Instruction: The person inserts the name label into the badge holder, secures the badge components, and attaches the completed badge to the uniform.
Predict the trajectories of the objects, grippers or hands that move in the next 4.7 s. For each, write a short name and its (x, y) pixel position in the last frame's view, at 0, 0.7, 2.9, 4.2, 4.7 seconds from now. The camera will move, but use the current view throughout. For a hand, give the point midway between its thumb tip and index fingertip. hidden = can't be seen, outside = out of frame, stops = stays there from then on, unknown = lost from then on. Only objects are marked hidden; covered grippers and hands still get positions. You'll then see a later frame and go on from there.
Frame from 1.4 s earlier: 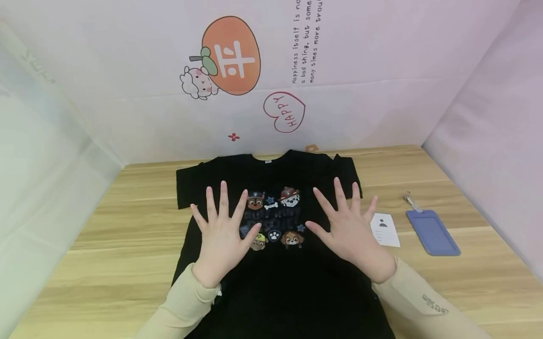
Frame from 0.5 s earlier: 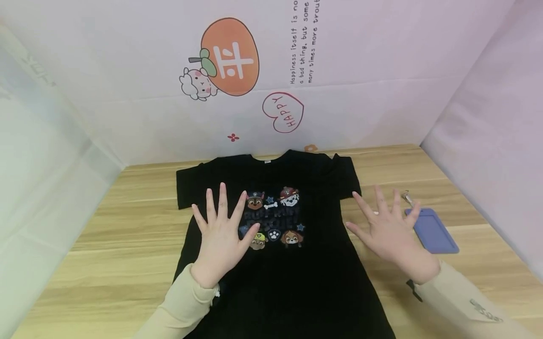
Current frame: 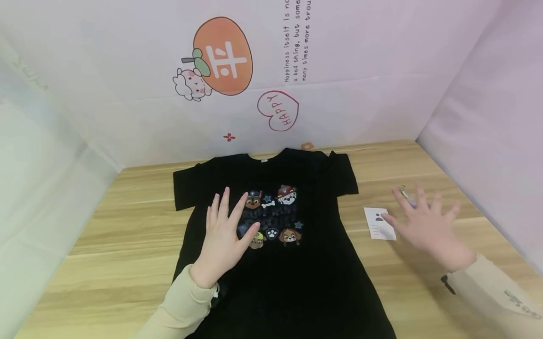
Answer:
blue badge holder frame: (427, 226) (428, 225) hidden (332, 209) (314, 207)
clear badge strap with metal pin: (407, 197) (407, 197) hidden (325, 177) (318, 175)
left hand: (258, 209) (258, 210) (281, 214) (287, 212) (294, 212)
right hand: (393, 199) (420, 206) unknown

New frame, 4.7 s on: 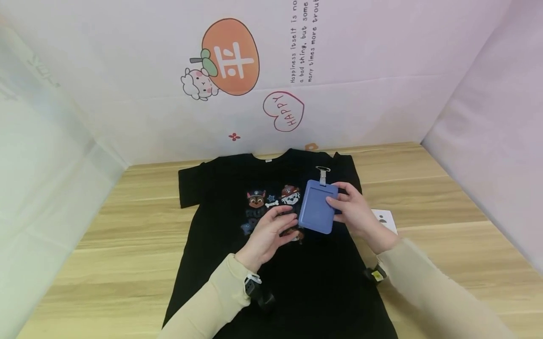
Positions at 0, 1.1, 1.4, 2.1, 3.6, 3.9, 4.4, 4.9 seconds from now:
blue badge holder frame: (318, 207) (303, 211) (301, 215) (293, 230) (296, 245) (304, 251) (290, 250) (280, 241)
clear badge strap with metal pin: (322, 175) (314, 181) (314, 183) (314, 199) (318, 220) (316, 222) (310, 222) (307, 224)
left hand: (298, 211) (292, 216) (289, 219) (279, 230) (283, 242) (281, 237) (284, 221) (290, 215)
right hand: (334, 192) (325, 193) (340, 184) (338, 190) (327, 213) (326, 215) (320, 219) (319, 227)

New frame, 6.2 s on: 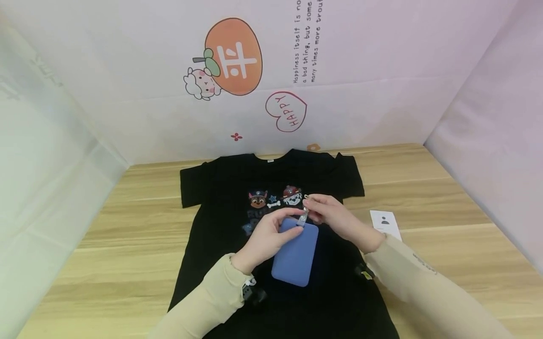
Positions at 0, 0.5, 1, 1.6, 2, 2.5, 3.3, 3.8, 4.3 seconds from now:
blue badge holder frame: (295, 253) (300, 257) (302, 254) (302, 259) (313, 249) (312, 250) (306, 254) (300, 254) (285, 252)
blue badge holder back cover: (295, 253) (300, 257) (302, 254) (302, 259) (313, 249) (312, 250) (306, 254) (300, 254) (285, 252)
clear badge strap with metal pin: (304, 216) (311, 218) (310, 215) (307, 217) (311, 212) (313, 212) (314, 214) (316, 214) (318, 218)
left hand: (309, 221) (315, 225) (317, 225) (315, 228) (309, 233) (311, 225) (310, 224) (305, 226) (289, 225)
right hand: (313, 208) (311, 207) (312, 208) (310, 211) (318, 203) (320, 201) (321, 203) (324, 202) (327, 207)

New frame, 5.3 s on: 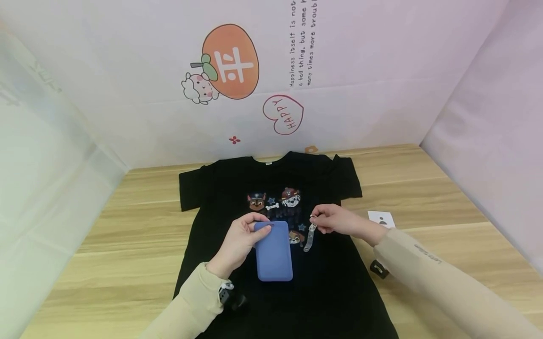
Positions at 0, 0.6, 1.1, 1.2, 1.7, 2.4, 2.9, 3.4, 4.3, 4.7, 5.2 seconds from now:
blue badge holder frame: (273, 251) (275, 252) (275, 251) (276, 251) (277, 247) (278, 247) (282, 248) (284, 249) (287, 249) (286, 249) (287, 240)
blue badge holder back cover: (273, 251) (275, 252) (275, 251) (276, 251) (277, 247) (278, 247) (282, 248) (284, 249) (287, 249) (286, 249) (287, 240)
left hand: (276, 225) (277, 226) (278, 226) (278, 225) (279, 221) (280, 220) (283, 222) stops
right hand: (317, 222) (315, 224) (313, 223) (313, 223) (312, 222) (315, 213) (313, 210) (307, 212) (301, 222) (301, 224) (305, 219)

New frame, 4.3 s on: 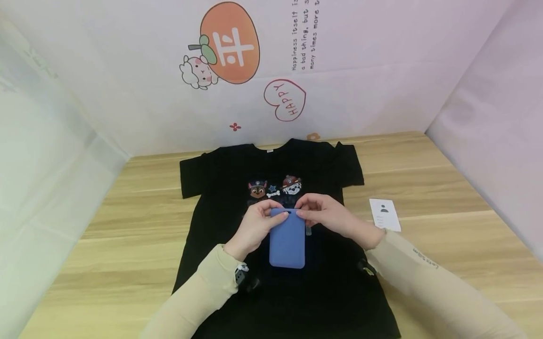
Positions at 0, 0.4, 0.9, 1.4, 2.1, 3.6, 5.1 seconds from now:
blue badge holder frame: (288, 238) (287, 238) (288, 229) (286, 226) (287, 228) (286, 233) (291, 232)
blue badge holder back cover: (288, 238) (287, 238) (288, 229) (287, 225) (288, 225) (290, 224) (296, 216)
left hand: (291, 212) (292, 212) (289, 212) (286, 223) (287, 223) (287, 226) (291, 228)
right hand: (302, 211) (302, 214) (306, 208) (309, 205) (310, 207) (312, 208) (321, 200)

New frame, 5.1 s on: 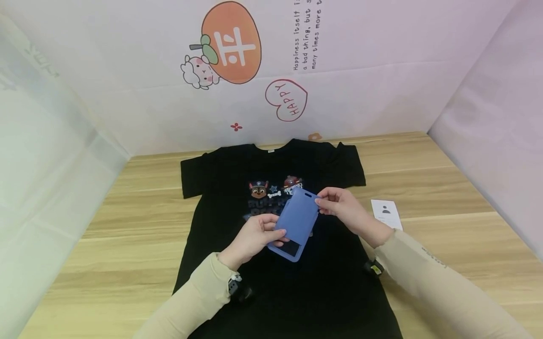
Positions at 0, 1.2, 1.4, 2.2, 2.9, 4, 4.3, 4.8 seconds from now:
blue badge holder back cover: (298, 217) (300, 214) (301, 213) (303, 211) (307, 208) (316, 203) (324, 202) (337, 215)
right hand: (322, 201) (325, 200) (326, 200) (329, 198) (333, 196) (341, 191) (348, 191) (358, 201)

